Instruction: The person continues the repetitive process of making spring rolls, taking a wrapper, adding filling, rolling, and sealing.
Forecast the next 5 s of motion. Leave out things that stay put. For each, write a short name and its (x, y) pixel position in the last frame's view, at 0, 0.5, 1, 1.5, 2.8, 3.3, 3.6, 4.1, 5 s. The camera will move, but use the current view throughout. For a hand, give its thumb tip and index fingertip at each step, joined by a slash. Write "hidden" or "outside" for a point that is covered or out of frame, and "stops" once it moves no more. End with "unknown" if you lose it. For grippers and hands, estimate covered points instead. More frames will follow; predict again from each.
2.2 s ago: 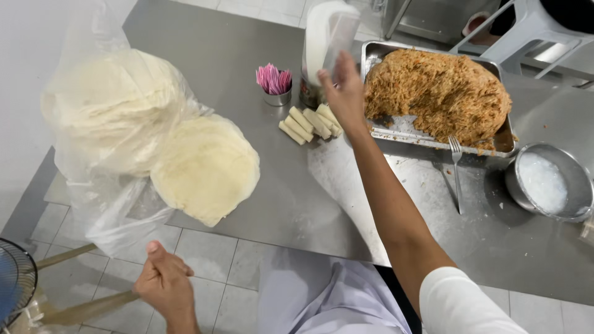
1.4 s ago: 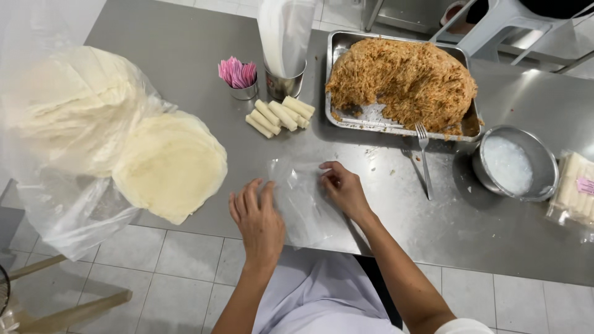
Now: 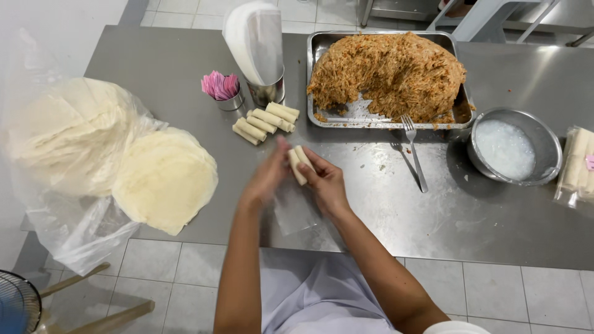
clear plastic bag: (292, 199) (292, 199) (292, 199) (292, 199) (292, 199) (292, 199) (290, 213) (270, 179) (286, 182)
bunch of spring rolls: (301, 164) (274, 138) (304, 158) (262, 132) (262, 141) (307, 147) (284, 188) (301, 220) (306, 203)
left hand: (281, 136)/(291, 143) (257, 132)/(254, 120) (267, 129)/(260, 130) (246, 133)/(240, 124) (240, 141)/(236, 134) (294, 165)/(272, 149) (284, 260)/(290, 253) (274, 216)/(277, 209) (307, 208)/(303, 195)
right hand: (297, 165)/(305, 148) (274, 136)/(282, 119) (298, 164)/(312, 143) (261, 133)/(272, 110) (257, 141)/(276, 115) (296, 160)/(320, 135) (276, 200)/(290, 163) (306, 234)/(297, 203) (325, 226)/(318, 190)

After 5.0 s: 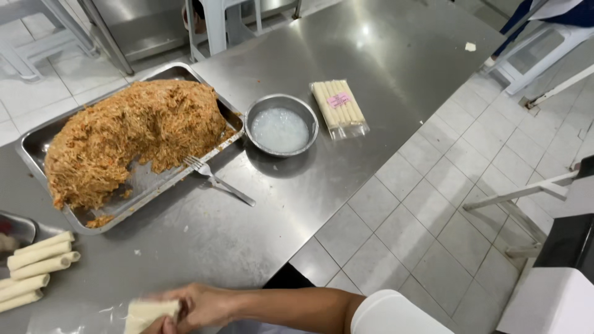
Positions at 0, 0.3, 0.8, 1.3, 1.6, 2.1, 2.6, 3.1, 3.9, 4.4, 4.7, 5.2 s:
clear plastic bag: (107, 319) (106, 293) outside outside outside outside outside (79, 313) outside outside outside outside
bunch of spring rolls: (150, 315) (126, 295) outside outside outside hidden outside outside outside outside outside outside
single spring roll: hidden hidden hidden (3, 295) (3, 295) (3, 284) (232, 141) (273, 161) outside outside outside (65, 321)
left hand: (167, 309)/(151, 301) (155, 305)/(155, 305) (164, 319)/(167, 302) outside outside/(99, 324) outside outside outside/(41, 297) outside outside outside outside/(73, 325)
right hand: (173, 332)/(144, 300) (147, 309)/(130, 262) (122, 323)/(101, 273) outside/(91, 317) outside/(77, 253) (43, 277)/outside (256, 135)/(242, 130) (289, 165)/(288, 157) (160, 310)/(142, 311) outside outside (160, 317)/(122, 324)

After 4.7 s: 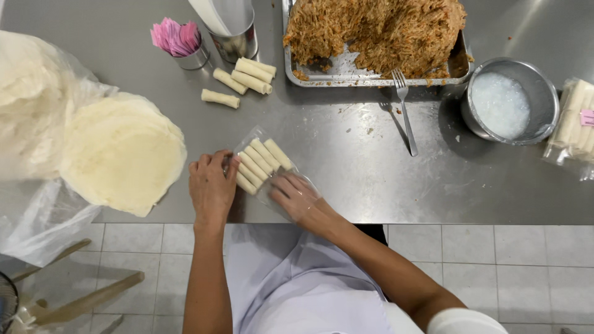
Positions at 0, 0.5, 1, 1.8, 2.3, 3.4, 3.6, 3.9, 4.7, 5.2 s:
clear plastic bag: (274, 172) (281, 155) (278, 153) (272, 158) (265, 158) (261, 165) stops
bunch of spring rolls: (253, 166) (267, 148) (263, 143) (255, 150) (247, 144) stops
single spring roll: (278, 154) (285, 129) (285, 130) (274, 131) (265, 127) stops
bunch of spring rolls: (233, 85) (233, 85) (233, 85) (233, 85) (233, 85) (194, 104) (179, 109) (192, 116) (235, 105) (277, 108)
left hand: (240, 159)/(228, 156) (259, 148)/(254, 135) (237, 128)/(250, 130) (223, 121)/(249, 126) (266, 159)/(245, 127) (156, 89)/(175, 81) (151, 104)/(159, 92) (167, 108)/(169, 100) (210, 101)/(208, 92) (248, 75)/(258, 85)
right hand: (278, 197)/(270, 193) (304, 178)/(281, 160) (288, 194)/(263, 170) (282, 184)/(267, 182) (292, 220)/(276, 219) (192, 92)/(197, 73) (164, 101)/(167, 82) (181, 115)/(182, 96) (233, 100)/(245, 83) (265, 112)/(286, 88)

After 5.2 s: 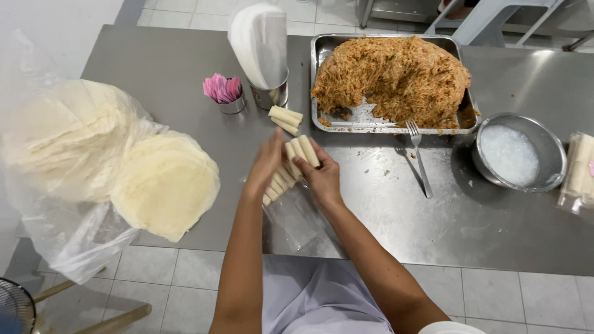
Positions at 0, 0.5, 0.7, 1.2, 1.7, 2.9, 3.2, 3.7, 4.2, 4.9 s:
clear plastic bag: (290, 204) (290, 204) (290, 204) (290, 204) (290, 204) (290, 204) (292, 197) (288, 196) (310, 215) (308, 210)
bunch of spring rolls: (277, 185) (277, 185) (277, 185) (277, 185) (277, 185) (277, 185) (277, 185) (277, 185) (293, 202) (291, 195)
single spring roll: (289, 171) (289, 171) (289, 171) (289, 171) (289, 171) (289, 171) (289, 171) (289, 171) (303, 185) (297, 182)
bunch of spring rolls: (301, 154) (275, 130) (240, 138) (327, 155) (254, 139) (364, 193) (341, 252) (315, 225) (322, 232) (314, 220)
left hand: (279, 127)/(285, 135) (242, 132)/(233, 119) (216, 136)/(217, 127) (289, 119)/(264, 118) (231, 140)/(235, 137) (333, 195)/(315, 179) (310, 239)/(310, 237) (302, 236)/(302, 236) (277, 192)/(284, 181) (310, 213)/(304, 192)
right hand: (293, 159)/(310, 138) (276, 130)/(291, 109) (239, 138)/(253, 114) (319, 160)/(343, 138) (250, 144)/(270, 116) (362, 204)/(375, 171) (344, 265)/(340, 231) (312, 237)/(327, 210) (327, 247)/(337, 221) (320, 219)/(315, 200)

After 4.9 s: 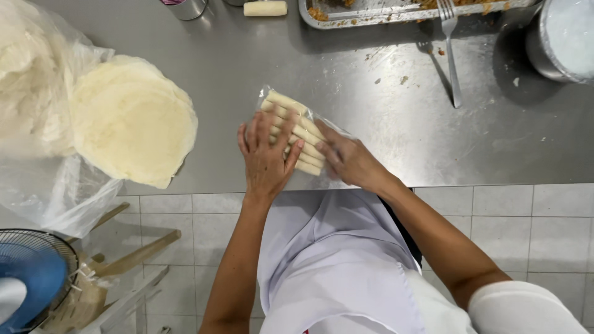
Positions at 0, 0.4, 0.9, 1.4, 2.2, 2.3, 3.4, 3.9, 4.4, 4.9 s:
clear plastic bag: (302, 137) (290, 137) (299, 130) (295, 135) (289, 136) (288, 132) (308, 134) (306, 133) (304, 139) (298, 145)
bunch of spring rolls: (278, 121) (267, 121) (275, 124) (273, 124) (266, 123) (266, 121) (289, 122) (288, 124) (280, 140) (275, 165)
single spring roll: (287, 102) (284, 100) (292, 98) (293, 101) (286, 101) (288, 99) (302, 99) (296, 98) (282, 111) (295, 182)
bunch of spring rolls: (310, 148) (311, 147) (314, 144) (306, 147) (299, 149) (299, 145) (320, 146) (317, 145) (319, 146) (307, 134)
single spring roll: (265, 8) (259, 12) outside (587, 88) (320, 128) (320, 129) (336, 123) (328, 120) (321, 118) (318, 125)
left hand: (304, 140)/(294, 115) (301, 137)/(306, 118) (342, 157)/(335, 126) (337, 166)/(332, 150) (319, 182)/(318, 178) (317, 178)/(317, 177) (264, 124)/(247, 115) (270, 108)/(272, 99) (276, 131)/(271, 129) (301, 111)/(301, 100)
right hand: (317, 148)/(310, 124) (272, 13)/outside outside outside (327, 196)/(315, 176) (320, 191)/(305, 163) (367, 174)/(336, 153) (333, 158)/(298, 152) (344, 155)/(307, 134) (345, 146)/(346, 143)

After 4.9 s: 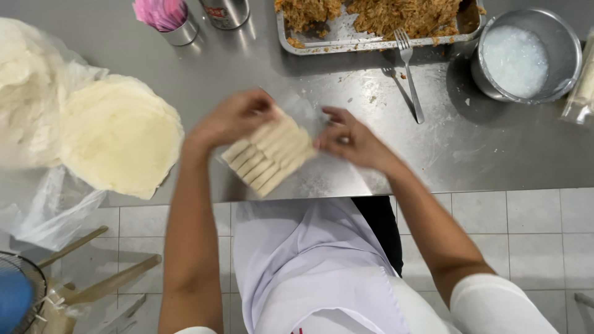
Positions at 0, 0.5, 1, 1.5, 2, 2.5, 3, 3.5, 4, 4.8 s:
clear plastic bag: (272, 148) (262, 139) (254, 132) (253, 130) (254, 125) (257, 126) (259, 122) (256, 117) (263, 124) (312, 153)
bunch of spring rolls: (251, 167) (249, 117) (240, 110) (240, 109) (241, 104) (244, 105) (242, 98) (242, 98) (244, 107) (287, 152)
single spring roll: (270, 184) (273, 106) (265, 98) (264, 97) (267, 95) (270, 93) (267, 84) (267, 84) (271, 92) (292, 127)
bunch of spring rolls: (280, 139) (266, 152) (256, 145) (255, 144) (254, 140) (261, 138) (263, 133) (263, 133) (269, 138) (329, 159)
single spring roll: (292, 133) (289, 139) hidden hidden hidden hidden (286, 119) (286, 119) (292, 125) (331, 132)
pink paper label: hidden hidden hidden hidden hidden hidden outside (241, 60) (294, 153) (304, 147)
left hand: (274, 119)/(276, 110) (287, 186)/(253, 155) (274, 177)/(253, 165) (259, 172)/(242, 151) (258, 173)/(230, 153) (260, 173)/(236, 152) (186, 3)/outside (247, 61)/(245, 66) (287, 167)/(288, 167) (308, 163)/(305, 133)
right hand: (316, 150)/(317, 148) (289, 169)/(306, 162) (273, 164)/(264, 135) (272, 169)/(270, 135) (262, 162)/(259, 129) (283, 151)/(287, 128) (295, 157)/(304, 127) (302, 135)/(326, 64) (291, 155)/(286, 152) (358, 152)/(359, 134)

